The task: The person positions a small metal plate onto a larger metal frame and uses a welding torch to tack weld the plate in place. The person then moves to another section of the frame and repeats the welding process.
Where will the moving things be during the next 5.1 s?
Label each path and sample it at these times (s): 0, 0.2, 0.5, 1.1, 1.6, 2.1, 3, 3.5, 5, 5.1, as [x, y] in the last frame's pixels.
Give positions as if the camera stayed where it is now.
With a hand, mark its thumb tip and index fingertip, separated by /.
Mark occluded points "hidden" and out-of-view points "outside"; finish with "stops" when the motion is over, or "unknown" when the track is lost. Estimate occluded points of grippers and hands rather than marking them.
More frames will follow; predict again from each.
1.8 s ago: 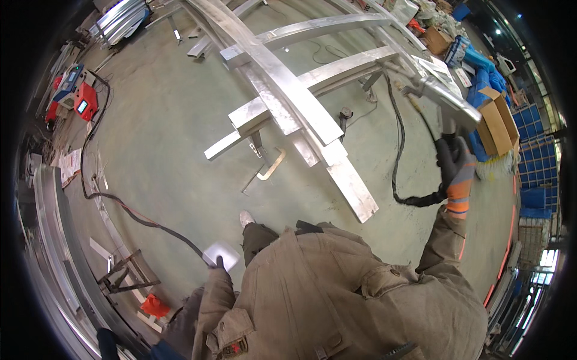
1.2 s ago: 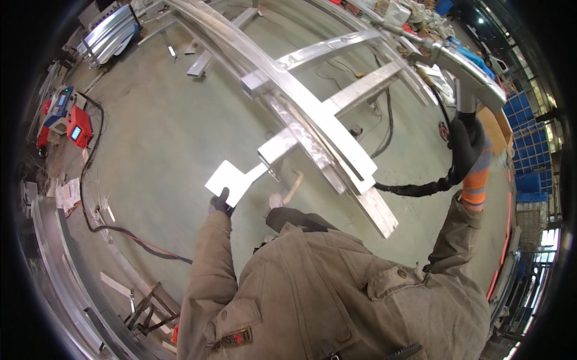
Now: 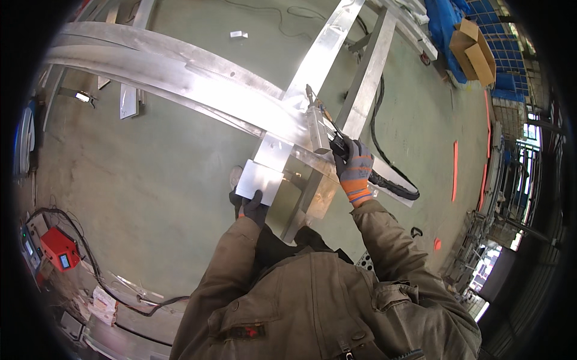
silver welding torch with black cable: [320, 133] [310, 135] stops
left hand: [261, 193]/[255, 181] [260, 193]/[256, 181] [257, 195]/[254, 185] [255, 197]/[259, 191] [253, 199]/[257, 196] [233, 158]/[233, 162] [251, 160]/[245, 162] [250, 159]/[244, 163] [246, 158]/[240, 158] [246, 158]/[241, 158]
right hand: [337, 153]/[347, 138] [330, 158]/[340, 143] [327, 158]/[335, 143] [286, 194]/[296, 181] [273, 177]/[271, 175] [275, 173]/[270, 173] [269, 170]/[272, 170] [266, 170]/[274, 168] stops

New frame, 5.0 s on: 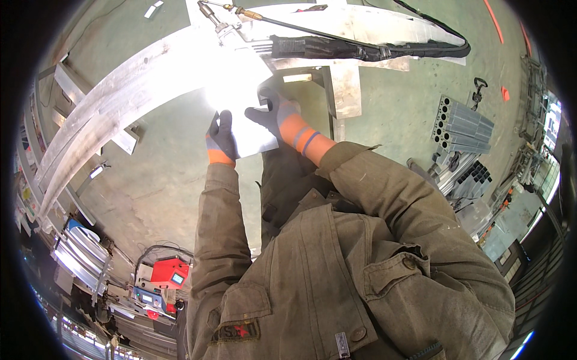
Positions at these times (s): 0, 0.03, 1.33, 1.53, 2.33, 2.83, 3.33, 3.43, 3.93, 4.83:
silver welding torch with black cable: [245, 52] [245, 52] [248, 55] [249, 53] [479, 21] [541, 103] [493, 133] [487, 144] [499, 184] [421, 56]
small square aluminum piece: [252, 133] [252, 133] [254, 131] [257, 130] [252, 128] [236, 133] [232, 138] [234, 137] [237, 129] [255, 131]
left hand: [225, 112]/[226, 111] [225, 112]/[227, 111] [230, 110]/[224, 110] [230, 112]/[227, 111] [227, 109]/[224, 108] [209, 115]/[219, 111] [204, 119]/[212, 119] [205, 117]/[214, 118] [211, 113]/[218, 113] [229, 111]/[227, 109]
right hand: [246, 113]/[260, 96] [246, 114]/[261, 96] [298, 71]/[286, 46] [285, 61]/[274, 37] [480, 45]/[477, 14] [532, 103]/[541, 99] [478, 126]/[477, 125] [472, 139]/[469, 137] [482, 193]/[479, 187] [436, 84]/[405, 110]

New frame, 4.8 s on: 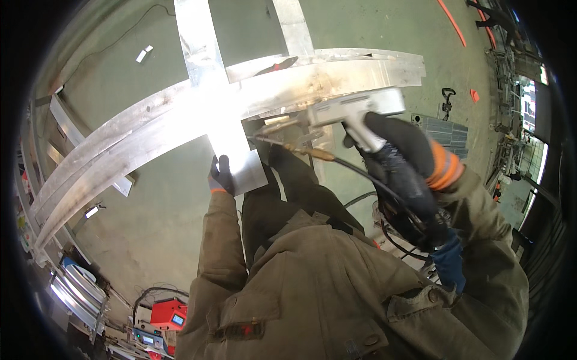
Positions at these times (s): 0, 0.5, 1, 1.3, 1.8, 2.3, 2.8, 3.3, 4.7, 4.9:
silver welding torch with black cable: [355, 110] [318, 97] [310, 100] [312, 101] [331, 141] [332, 174] [328, 173] [317, 168] [318, 172] [343, 163]
small square aluminum piece: [245, 173] [245, 183] [247, 185] [248, 184] [245, 182] [242, 179] [242, 177] [242, 176] stops
left hand: [222, 156]/[220, 154] [219, 167]/[220, 165] [221, 169]/[220, 166] [221, 169]/[220, 166] [219, 167]/[220, 165] [218, 161]/[218, 163] [218, 159]/[216, 161] [218, 160]/[218, 162] [217, 157]/[217, 157] [219, 157]/[218, 156]
right hand: [376, 121]/[357, 143] [329, 106]/[318, 121] [320, 108]/[311, 124] [325, 107]/[317, 123] [337, 163]/[329, 149] [343, 185]/[331, 166] [335, 186]/[327, 166] [325, 180]/[317, 162] [326, 179]/[321, 166] [338, 172]/[337, 161]

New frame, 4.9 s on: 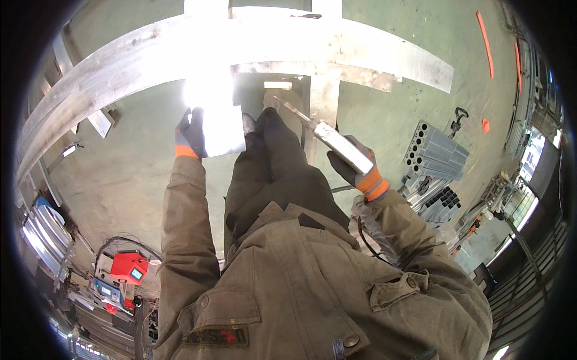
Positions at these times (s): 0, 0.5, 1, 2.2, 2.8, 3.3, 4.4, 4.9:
silver welding torch with black cable: [342, 148] [347, 130] outside outside stops
small square aluminum piece: [223, 131] [228, 129] [233, 128] [234, 129] [233, 129] [231, 131] [235, 128] [237, 126]
left hand: [197, 107]/[199, 107] [204, 106]/[201, 104] [209, 103]/[208, 100] [210, 103]/[207, 102] [212, 101]/[209, 100] [213, 110]/[209, 102] [211, 104]/[214, 108] [213, 105]/[215, 109]
right hand: [333, 157]/[335, 144] [331, 148]/[329, 128] [353, 10]/[355, 11] [283, 94]/[287, 86] [239, 101]/[248, 96] [240, 100]/[249, 100] [239, 102]/[252, 97] [274, 95]/[278, 90]

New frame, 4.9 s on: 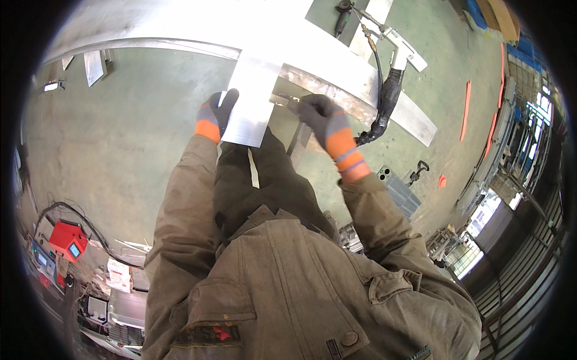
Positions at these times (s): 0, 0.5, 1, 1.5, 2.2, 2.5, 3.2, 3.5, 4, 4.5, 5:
silver welding torch with black cable: [405, 50] [404, 51] [413, 59] [355, 132] [322, 124] [319, 122] [316, 122] [315, 122] [316, 123] [357, 130] [371, 143]
left hand: [235, 92]/[229, 98] [230, 94]/[225, 100] [231, 93]/[224, 98] [238, 91]/[226, 94] [240, 90]/[227, 94] [241, 90]/[228, 94] [241, 90]/[228, 94] [240, 90]/[227, 95] [236, 93]/[231, 95] [237, 90]/[221, 94] [223, 89]/[225, 96]
right hand: [305, 106]/[306, 103] [401, 74]/[401, 74] [396, 70]/[392, 70] [359, 148]/[353, 134] [333, 140]/[328, 130] [330, 138]/[328, 127] [329, 135]/[328, 125] [328, 134]/[327, 124] [330, 136]/[326, 125] [348, 154]/[345, 140] [350, 159]/[353, 142]

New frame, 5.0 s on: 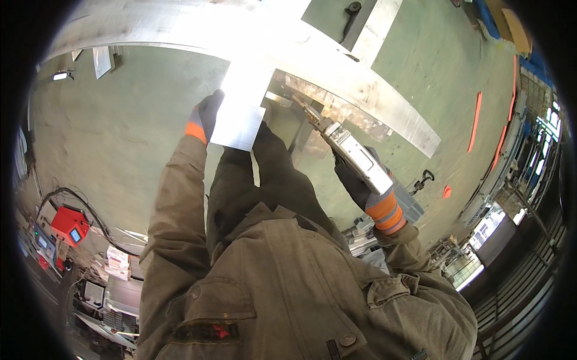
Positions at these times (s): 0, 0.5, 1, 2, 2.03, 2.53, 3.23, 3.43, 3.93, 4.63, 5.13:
silver welding torch with black cable: [358, 157] [357, 174] [418, 175] [356, 118] [356, 118] [353, 123] [351, 125] [349, 126] [350, 124] [352, 111] [347, 109]
small square aluminum piece: [238, 127] [232, 126] [223, 124] [228, 132] [228, 133] [235, 131] [241, 132] stops
left hand: [221, 91]/[224, 97] [214, 88]/[222, 96] [211, 91]/[218, 97] [234, 122]/[218, 105] [234, 121]/[217, 104] [242, 117]/[211, 95] [253, 109]/[219, 87] [251, 110]/[217, 87] [250, 108]/[219, 88] [255, 117]/[210, 83] [255, 117]/[212, 87]
right hand: [341, 170]/[346, 152] [345, 187]/[351, 161] [401, 205]/[408, 171] [366, 126]/[349, 127] [364, 127]/[348, 128] [361, 137]/[342, 135] [357, 135]/[336, 143] [348, 154]/[338, 144] [354, 143]/[338, 143] [359, 121]/[338, 132] [355, 117]/[337, 129]

